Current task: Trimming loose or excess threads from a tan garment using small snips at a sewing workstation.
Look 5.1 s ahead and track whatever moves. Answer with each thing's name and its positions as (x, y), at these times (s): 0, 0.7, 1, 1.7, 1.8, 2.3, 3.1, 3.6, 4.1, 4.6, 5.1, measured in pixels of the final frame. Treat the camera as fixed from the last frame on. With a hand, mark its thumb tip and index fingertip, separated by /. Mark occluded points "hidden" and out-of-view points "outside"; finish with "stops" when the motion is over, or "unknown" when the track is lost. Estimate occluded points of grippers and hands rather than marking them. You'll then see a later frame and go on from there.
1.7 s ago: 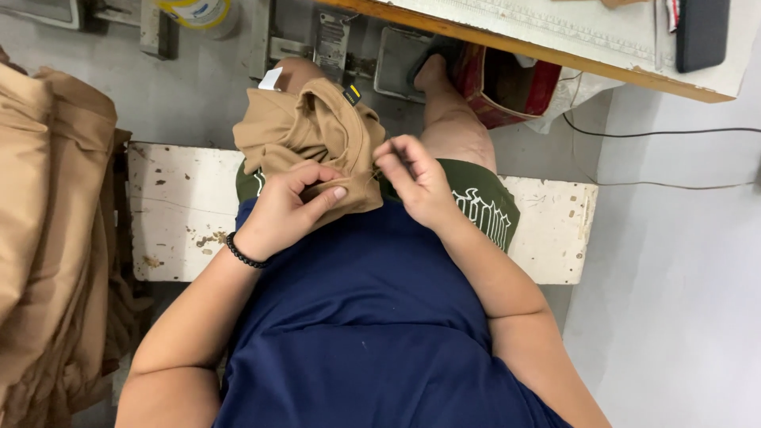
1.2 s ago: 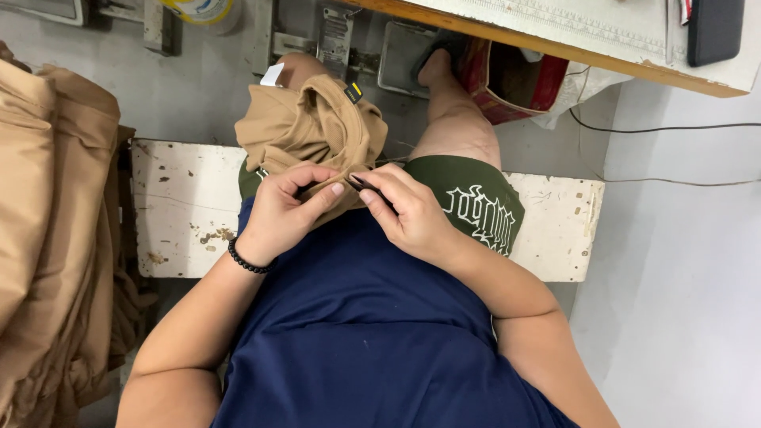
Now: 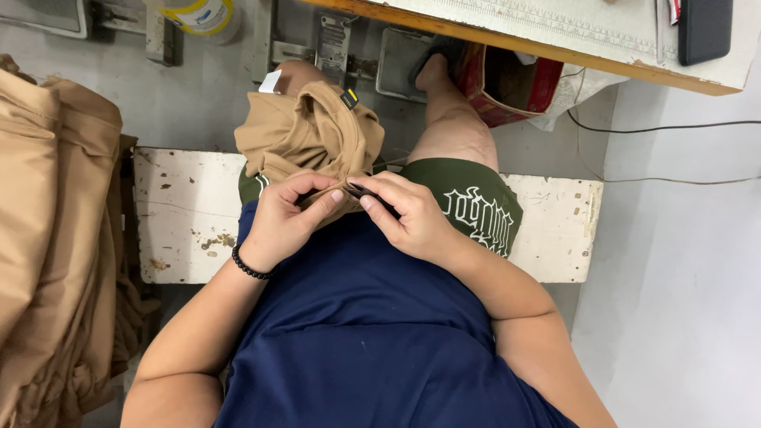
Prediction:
small black thread snips: (371, 196) (391, 188) (399, 185) (385, 192) (384, 188) (387, 186) (377, 175) (371, 168) (376, 161) (409, 134) (398, 179)
left hand: (340, 194)/(342, 187) (354, 197)/(357, 196) (354, 195)/(349, 193) (352, 194)/(352, 193) (350, 192)/(354, 193) (349, 190)/(353, 191) (330, 194)/(333, 191) (341, 208)/(345, 206) (350, 215)/(346, 207) (340, 221)/(319, 215) (316, 177)/(311, 178)
right hand: (362, 193)/(347, 178) (400, 148)/(397, 164) (374, 196)/(377, 181) (365, 200)/(364, 195) (361, 200)/(364, 189) (365, 194)/(367, 194) (339, 206)/(332, 197) (354, 186)/(356, 192) (360, 179)/(359, 183) (394, 160)/(387, 154) (362, 184)/(388, 184)

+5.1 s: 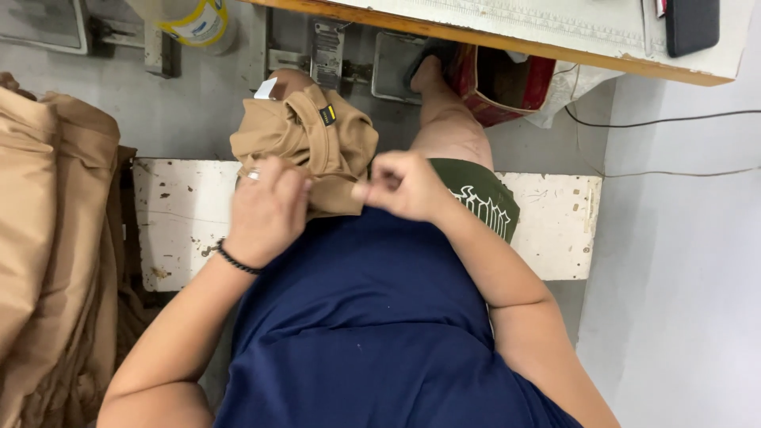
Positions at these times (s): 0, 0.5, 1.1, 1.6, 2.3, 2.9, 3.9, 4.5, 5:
small black thread snips: (390, 181) (400, 153) (417, 141) (392, 167) (348, 211) (351, 210) (362, 190) (370, 196) (363, 195)
left hand: (309, 182)/(304, 183) (329, 209)/(316, 210) (319, 211)/(301, 211) (305, 205)/(295, 200) (321, 209)/(301, 179) (325, 213)/(304, 181) (336, 207)/(317, 188) (339, 207)/(318, 204) (340, 208)/(336, 211)
right hand: (354, 187)/(381, 186) (393, 136)/(402, 162) (416, 126)/(419, 145) (409, 149)/(417, 157) (334, 210)/(321, 197) (335, 212)/(323, 199) (347, 195)/(349, 213) (356, 208)/(350, 201) (348, 207)/(352, 212)

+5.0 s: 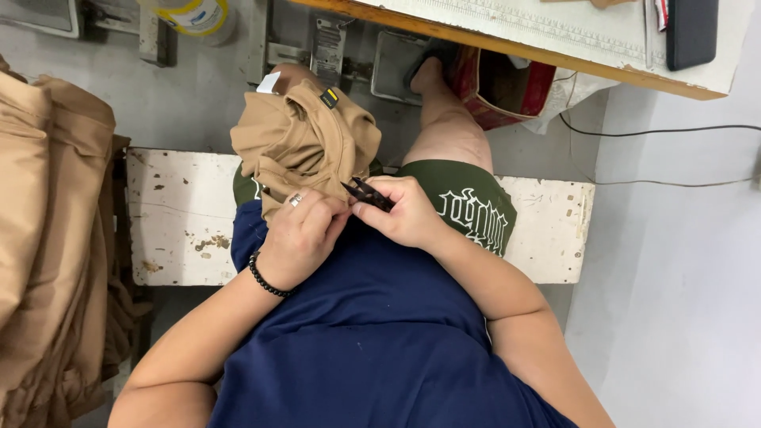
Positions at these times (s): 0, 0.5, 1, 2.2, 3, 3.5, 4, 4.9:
tan garment with black-and-yellow label: (307, 144) (307, 144) (308, 140) (307, 143) (308, 157) stops
small black thread snips: (369, 194) (374, 185) (357, 197) (514, 117) hidden hidden (383, 170) (347, 206)
left hand: (345, 206)/(341, 209) (339, 205)/(348, 197) (326, 197)/(331, 204) (326, 209)/(309, 200) (328, 221)/(315, 200) (302, 205)/(292, 190) (290, 195)/(295, 192) (316, 205)/(321, 195)
right hand: (353, 205)/(356, 210) (356, 202)/(357, 207) (339, 198)/(339, 200) (468, 125)/(466, 116) outside (359, 169)/(359, 143) (344, 182)/(370, 180) (335, 206)/(324, 193)

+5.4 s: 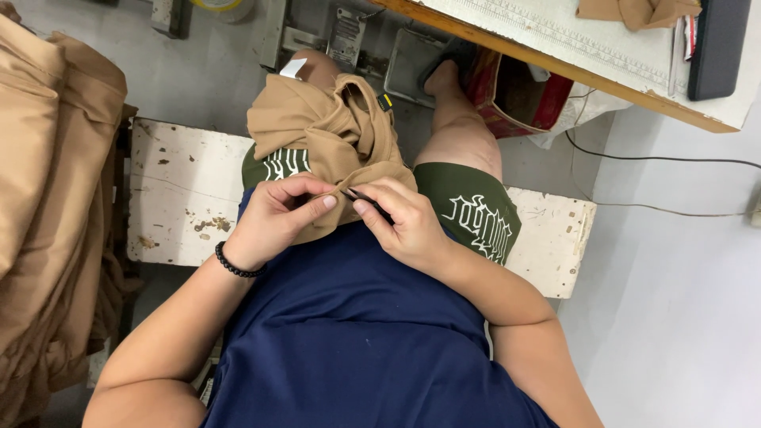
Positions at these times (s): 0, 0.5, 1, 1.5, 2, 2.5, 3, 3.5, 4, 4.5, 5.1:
small black thread snips: (370, 203) (364, 202) (364, 202) (379, 189) (394, 177) (371, 193) (375, 197) (383, 200) (393, 189) (395, 189) (436, 149)
left hand: (336, 201)/(340, 194) (338, 202)/(340, 194) (339, 200)/(341, 194) (333, 196)/(337, 193) (351, 210)/(344, 181) (344, 196)/(345, 190) (347, 192)/(348, 184) (354, 198)/(354, 189) (356, 199)/(356, 193) (365, 210)/(375, 206) (364, 216)/(365, 200)
right hand: (357, 200)/(347, 189) (364, 200)/(350, 196) (363, 198)/(350, 196) (391, 172)/(371, 172) (366, 188)/(366, 166) (386, 195)/(366, 185) (365, 201)/(359, 179) (369, 195)/(364, 194) (382, 199)/(374, 191) (376, 209)/(376, 208) (407, 165)/(407, 159)

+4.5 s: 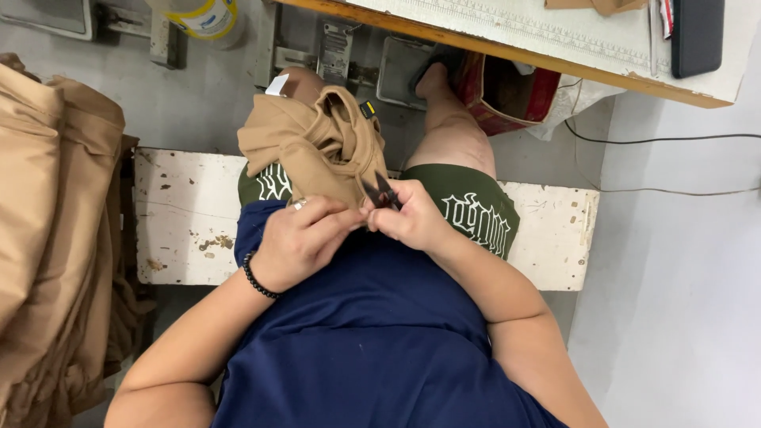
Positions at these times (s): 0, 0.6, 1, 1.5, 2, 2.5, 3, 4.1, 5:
small black thread snips: (382, 193) (418, 150) (484, 121) (362, 215) (361, 215) (371, 216) (385, 188) (380, 220) (510, 112)
left hand: (350, 215)/(359, 211) (352, 221)/(352, 206) (345, 228)/(337, 225) (339, 210)/(329, 206) (335, 212)/(336, 204) (340, 213)/(341, 209) (353, 220)/(353, 215) (352, 222)/(356, 217) (333, 221)/(318, 221)
right hand: (364, 214)/(364, 213) (391, 168)/(389, 162) (454, 142)/(457, 137) (359, 210)/(351, 212) (351, 217)/(341, 204) (354, 212)/(348, 211) (378, 186)/(368, 205) (362, 217)/(368, 218) (493, 118)/(489, 111)

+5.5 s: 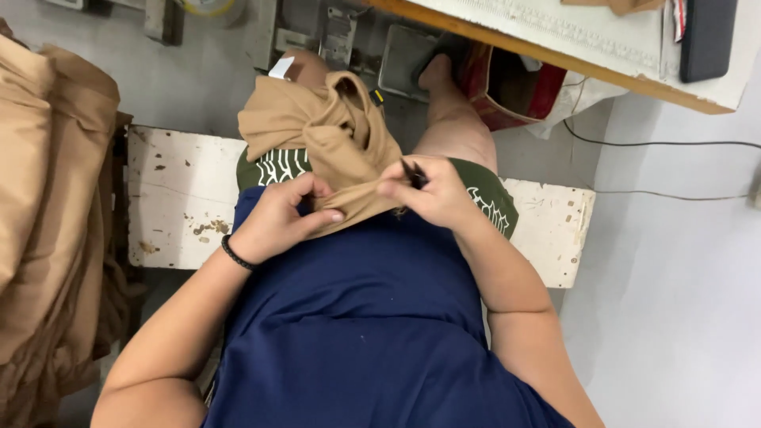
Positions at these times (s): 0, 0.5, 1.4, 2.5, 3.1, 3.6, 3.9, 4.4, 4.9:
small black thread snips: (413, 175) (672, 147) (404, 156) (369, 188) (375, 200) (380, 193) (393, 178) (424, 153) (374, 211)
left hand: (342, 219)/(330, 197) (335, 203)/(328, 189) (286, 167)/(291, 136) (346, 199)/(347, 191) (346, 197)/(345, 189) (350, 198)/(350, 195) (353, 188)/(351, 189) (352, 190)/(350, 192) (353, 206)/(338, 198)
right hand: (381, 188)/(383, 184) (661, 127)/(633, 132) (369, 175)/(397, 168) (390, 181)/(371, 177) (364, 200)/(352, 186) (366, 189)/(364, 202) (388, 159)/(381, 187) (408, 155)/(403, 156) (342, 217)/(347, 188)

